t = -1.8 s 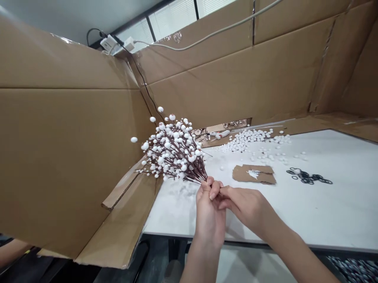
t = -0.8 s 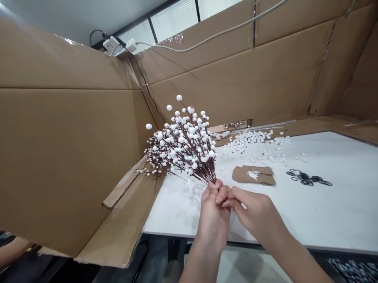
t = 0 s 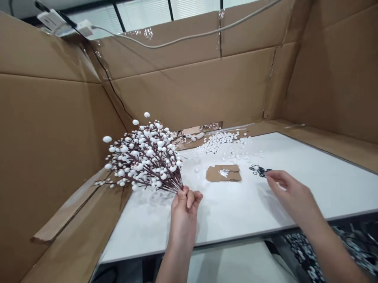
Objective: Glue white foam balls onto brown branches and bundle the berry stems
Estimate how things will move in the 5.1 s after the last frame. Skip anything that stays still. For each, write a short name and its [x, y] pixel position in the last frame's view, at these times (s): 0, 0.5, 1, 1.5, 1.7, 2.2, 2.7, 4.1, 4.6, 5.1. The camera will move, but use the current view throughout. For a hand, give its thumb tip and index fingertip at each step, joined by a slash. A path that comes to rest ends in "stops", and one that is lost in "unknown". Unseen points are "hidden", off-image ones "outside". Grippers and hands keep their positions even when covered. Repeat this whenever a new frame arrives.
bunch of white berry stems: [151, 160] [159, 164] [162, 163] [159, 164] [158, 164] [161, 161] [157, 162] [155, 168] [164, 164] [169, 161]
black rubber band: hidden [261, 168] [249, 175] [214, 202] [214, 202] [215, 209] [217, 202] [212, 208] [217, 213] [220, 219]
left hand: [182, 186]/[189, 193] [187, 191]/[192, 199] [191, 190]/[200, 194] [195, 187]/[202, 192] [195, 185]/[203, 191] [197, 187]/[206, 194] [191, 188]/[198, 196] [194, 191]/[202, 198] [197, 188]/[205, 196] [199, 187]/[207, 197]
right hand: [267, 179]/[265, 177] [263, 169]/[263, 171] [250, 175]/[252, 179] [218, 204]/[216, 207] [218, 204]/[216, 208] [223, 207]/[219, 213] [218, 201]/[218, 210] [216, 210]/[213, 214] [220, 209]/[220, 216] [218, 213]/[219, 226]

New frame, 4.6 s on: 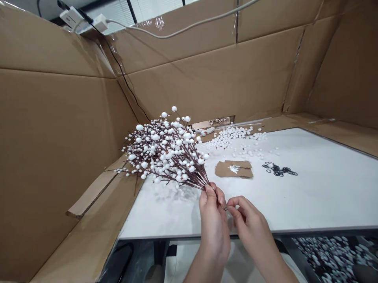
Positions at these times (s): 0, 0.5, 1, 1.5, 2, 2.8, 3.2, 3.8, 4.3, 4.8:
bunch of white berry stems: [174, 157] [180, 154] [181, 154] [184, 158] [183, 158] [181, 169] [165, 167] [151, 167] [153, 174] [154, 168]
black rubber band: [226, 208] [229, 214] [228, 209] [231, 211] [230, 213] [235, 210] [238, 208] [228, 220] hidden hidden
left hand: [206, 182]/[215, 191] [208, 181]/[216, 192] [208, 183]/[217, 191] [209, 186]/[219, 193] [207, 186]/[216, 193] [211, 193]/[222, 205] [210, 192]/[220, 201] [204, 184]/[214, 196] [202, 187]/[213, 196] [198, 183]/[207, 192]
right hand: [230, 205]/[229, 212] [227, 208]/[227, 221] [232, 214]/[227, 210] [239, 212]/[231, 212] [229, 211]/[231, 223] [245, 230]/[241, 241] [240, 203]/[241, 213] [230, 215]/[231, 226] [230, 216]/[230, 227] [230, 214]/[232, 229]

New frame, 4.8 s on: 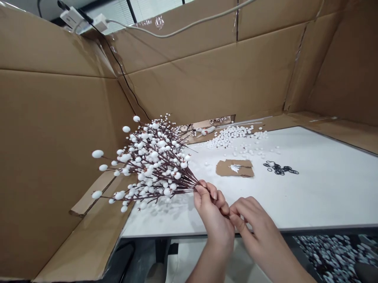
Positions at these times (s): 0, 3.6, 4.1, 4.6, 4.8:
bunch of white berry stems: [155, 167] [196, 164] [192, 166] stops
black rubber band: hidden hidden [263, 220] [248, 211] [245, 210]
left hand: [199, 182]/[208, 190] [228, 188]/[240, 203] [227, 190]/[236, 199] [224, 195]/[233, 198] [224, 195]/[233, 198]

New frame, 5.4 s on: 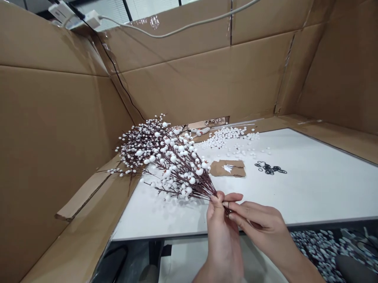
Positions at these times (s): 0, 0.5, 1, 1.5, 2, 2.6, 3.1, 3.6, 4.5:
bunch of white berry stems: [181, 169] [181, 167] [182, 166] [185, 165] [183, 167] [186, 169] [189, 169] [193, 169] [189, 180]
black rubber band: [228, 207] [226, 205] [227, 206] [228, 205] [228, 207] [234, 209] [238, 210] [239, 209] [235, 216]
left hand: [214, 194]/[226, 199] [215, 192]/[225, 193] [216, 193]/[229, 193] [217, 192]/[226, 194] [215, 193]/[226, 193] [219, 195]/[235, 191] [221, 195]/[236, 195] [229, 198]/[242, 203] [226, 207]/[238, 209]
right hand: [233, 215]/[222, 207] [235, 216]/[227, 203] [238, 222]/[224, 206] [240, 221]/[227, 204] [242, 221]/[226, 205] [252, 230]/[234, 208] [260, 242]/[238, 206] [265, 236]/[235, 203] [255, 217]/[236, 210]

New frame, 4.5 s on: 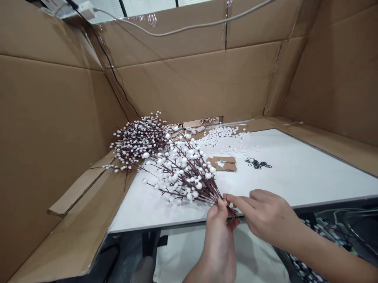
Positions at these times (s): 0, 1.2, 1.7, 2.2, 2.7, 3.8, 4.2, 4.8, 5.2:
bunch of white berry stems: [186, 173] [193, 170] [184, 166] [180, 167] [168, 168] [167, 180] [169, 180] [176, 181] [179, 175]
black rubber band: [227, 202] [236, 223] [235, 212] [232, 207] [225, 207] [229, 201] [232, 199] [239, 199] [238, 204]
left hand: [219, 195]/[229, 197] [234, 209]/[232, 212] [222, 199]/[231, 211] [224, 197]/[229, 208] [219, 194]/[223, 205] [209, 189]/[214, 192] [215, 188]/[218, 192] [221, 190]/[224, 193] [221, 190]/[225, 195]
right hand: [244, 201]/[228, 197] [247, 223]/[246, 239] [238, 206]/[247, 227] [233, 205]/[244, 218] [226, 187]/[233, 201] [235, 199]/[238, 186] [239, 196]/[238, 182] [250, 195]/[245, 175] [280, 198]/[242, 177]

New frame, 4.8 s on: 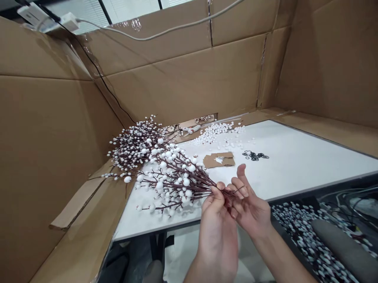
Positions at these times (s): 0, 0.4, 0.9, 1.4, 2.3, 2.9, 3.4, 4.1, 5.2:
bunch of white berry stems: [174, 181] [177, 175] [172, 187] [166, 193] [160, 202] [155, 209] [158, 209] [142, 225] [163, 197]
black rubber band: [237, 191] [237, 196] [235, 196] [238, 198] [247, 197] [231, 203] [230, 200] [233, 205] [231, 200]
left hand: [219, 184]/[222, 187] [219, 184]/[224, 189] [226, 189]/[228, 194] [230, 190]/[231, 195] [233, 190]/[234, 193] [225, 190]/[224, 192] [224, 190]/[225, 192] [224, 197]/[226, 199] [223, 191]/[222, 193]
right hand: [247, 186]/[241, 168] [276, 185]/[239, 170] [275, 188]/[248, 166] [265, 193]/[254, 166] [256, 199]/[263, 174] [243, 210]/[235, 212] [239, 218]/[239, 215] [243, 233]/[246, 232] [245, 215]/[238, 223]

